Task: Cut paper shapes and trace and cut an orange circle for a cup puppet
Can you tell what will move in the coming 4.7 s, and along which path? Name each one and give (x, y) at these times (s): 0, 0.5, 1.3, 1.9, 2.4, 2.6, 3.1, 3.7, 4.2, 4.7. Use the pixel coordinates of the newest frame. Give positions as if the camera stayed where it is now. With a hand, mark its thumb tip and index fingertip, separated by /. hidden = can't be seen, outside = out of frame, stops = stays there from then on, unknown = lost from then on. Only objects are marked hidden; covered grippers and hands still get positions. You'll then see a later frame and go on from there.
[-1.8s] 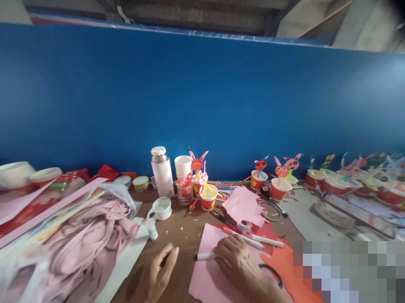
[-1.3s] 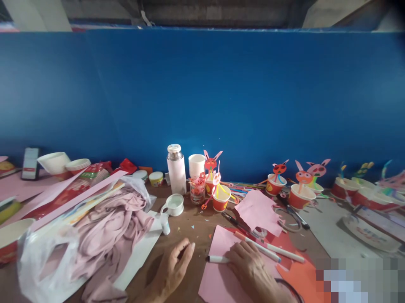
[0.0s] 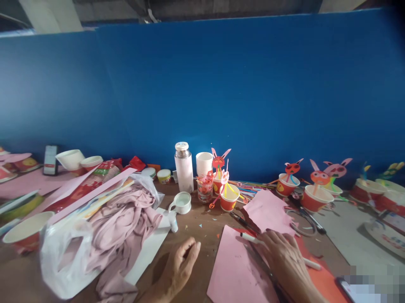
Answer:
large pink paper sheet: (237, 274) (237, 274) (257, 295) (254, 294) outside outside outside outside stops
orange paper scrap: (326, 282) (326, 282) (326, 282) (326, 282) (326, 282) (326, 282) (326, 282) (326, 282) outside outside
black scissors: (273, 279) (273, 279) (273, 279) outside outside outside outside outside stops
white marker with black cap: (254, 240) (256, 242) (259, 246) (256, 252) (237, 266) (233, 271) (219, 279) stops
white marker with orange cap: (265, 244) (256, 237) (260, 241) hidden hidden hidden hidden hidden (222, 255) (222, 255)
black pen: (240, 221) (240, 221) (240, 221) (240, 221) (220, 238) (216, 242) (203, 247) (202, 243) stops
white marker with pink cap: (302, 260) (302, 260) (302, 260) (303, 256) (285, 244) stops
left hand: (200, 249)/(198, 252) (199, 243)/(193, 258) (215, 261)/(212, 254) (227, 274)/(219, 273) (213, 290)/(199, 302) (209, 293)/outside (192, 289)/(177, 302) (256, 271)/(258, 277) (317, 298)/(306, 285) outside/(302, 281)
right hand: (258, 242)/(255, 243) (270, 235)/(264, 237) (263, 244)/(262, 244) (256, 254)/(257, 248) (241, 271)/(235, 263) (239, 275)/(232, 267) (224, 287)/(217, 270) outside outside outside

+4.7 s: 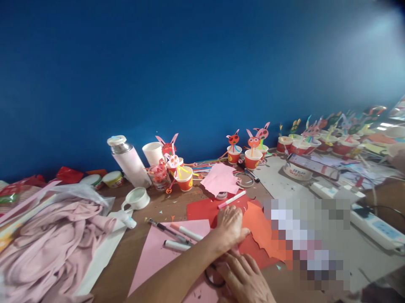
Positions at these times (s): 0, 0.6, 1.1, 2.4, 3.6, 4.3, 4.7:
orange paper scrap: (263, 231) (250, 236) (160, 255) hidden (119, 238) (134, 295) (125, 289)
small tape roll: (221, 196) (221, 196) (221, 196) (221, 196) (216, 182) (209, 187) (210, 196)
left hand: (248, 230)/(241, 219) (221, 231)/(216, 227) (155, 254)/(166, 242) unknown
right hand: (218, 291)/(218, 266) (219, 295)/(215, 266) (237, 264)/(236, 237) (214, 200)/(210, 200) (219, 179)/(218, 182) (211, 185)/(213, 187) (210, 184)/(205, 192)

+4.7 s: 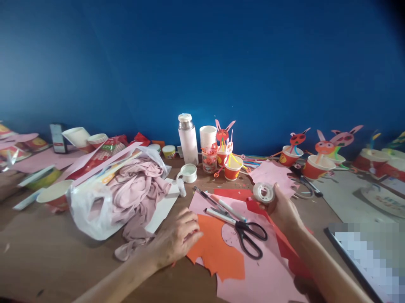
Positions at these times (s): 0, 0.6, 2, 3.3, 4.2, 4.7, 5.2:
orange paper scrap: (214, 250) (220, 229) (220, 229) (222, 248) (203, 238) (205, 256) (204, 250)
small tape roll: (263, 193) hidden hidden hidden hidden (239, 228) (240, 237)
black scissors: (242, 228) (241, 229) (245, 220) stops
white marker with orange cap: (228, 209) (228, 209) (231, 196) (236, 195) stops
left hand: (201, 232)/(198, 238) (212, 230)/(217, 219) (210, 228)/(214, 214) (211, 230)/(209, 218) (190, 226)/(179, 232) (194, 249)/(187, 228) (185, 238)/(191, 219)
right hand: (270, 181)/(260, 187) (243, 218)/(246, 223) (245, 212)/(242, 210) (253, 239)/(244, 233) (245, 212)/(241, 212) (240, 217)/(235, 218) (241, 255)/(230, 226)

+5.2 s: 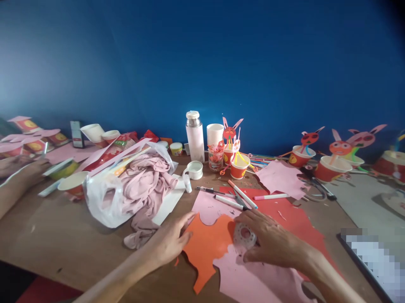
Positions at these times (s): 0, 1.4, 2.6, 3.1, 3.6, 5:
orange paper scrap: (208, 244) (221, 237) (220, 237) (223, 240) (223, 240) (216, 244)
small tape roll: (245, 235) (237, 228) (238, 228) (237, 228) (237, 227) (239, 230)
left hand: (189, 232)/(196, 214) (221, 257)/(228, 235) (227, 264)/(232, 231) (225, 261)/(230, 231) (224, 257)/(231, 229) (210, 251)/(214, 251)
right hand: (245, 252)/(235, 223) (251, 229)/(241, 213) (237, 235)/(232, 221) (262, 206)/(256, 205) (247, 228)/(239, 220) (241, 234)/(236, 223)

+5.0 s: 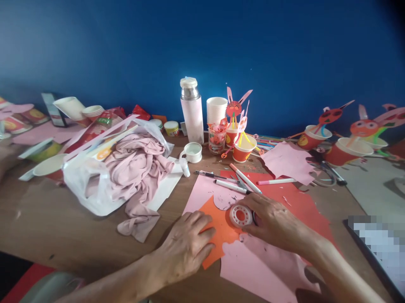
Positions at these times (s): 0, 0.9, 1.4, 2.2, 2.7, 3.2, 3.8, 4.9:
orange paper scrap: (216, 229) (221, 237) (220, 234) stops
small tape roll: (240, 215) (234, 223) (233, 224) (234, 225) (229, 223) (228, 222) (225, 225) (232, 223)
left hand: (210, 239)/(214, 238) (234, 242)/(235, 217) (237, 234)/(241, 214) (238, 236)/(242, 214) (230, 231)/(232, 211) (230, 232)/(231, 209) (226, 234)/(227, 214) (235, 233)/(239, 211)
right hand: (244, 221)/(239, 210) (273, 197)/(263, 187) (269, 205)/(261, 202) (269, 210)/(261, 212) (248, 228)/(244, 236) (249, 232)/(242, 238) (260, 219)/(247, 228) (262, 212)/(248, 209)

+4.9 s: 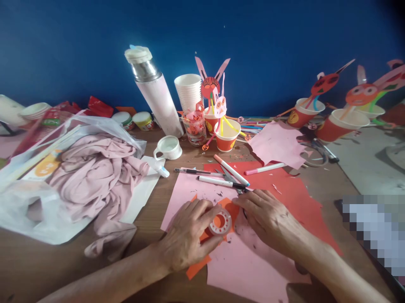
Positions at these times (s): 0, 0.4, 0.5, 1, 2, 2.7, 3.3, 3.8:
left hand: (221, 235)/(225, 210) (226, 236)/(227, 208) (227, 235)/(228, 207) (225, 235)/(225, 208) (223, 240)/(221, 201) (200, 222)/(201, 215) (212, 244)/(217, 223) (213, 243)/(223, 228)
right hand: (249, 208)/(235, 205) (249, 208)/(234, 207) (248, 208)/(235, 208) (251, 205)/(238, 206) (221, 233)/(223, 205) (226, 225)/(224, 203) (223, 228)/(224, 203) (257, 194)/(251, 185)

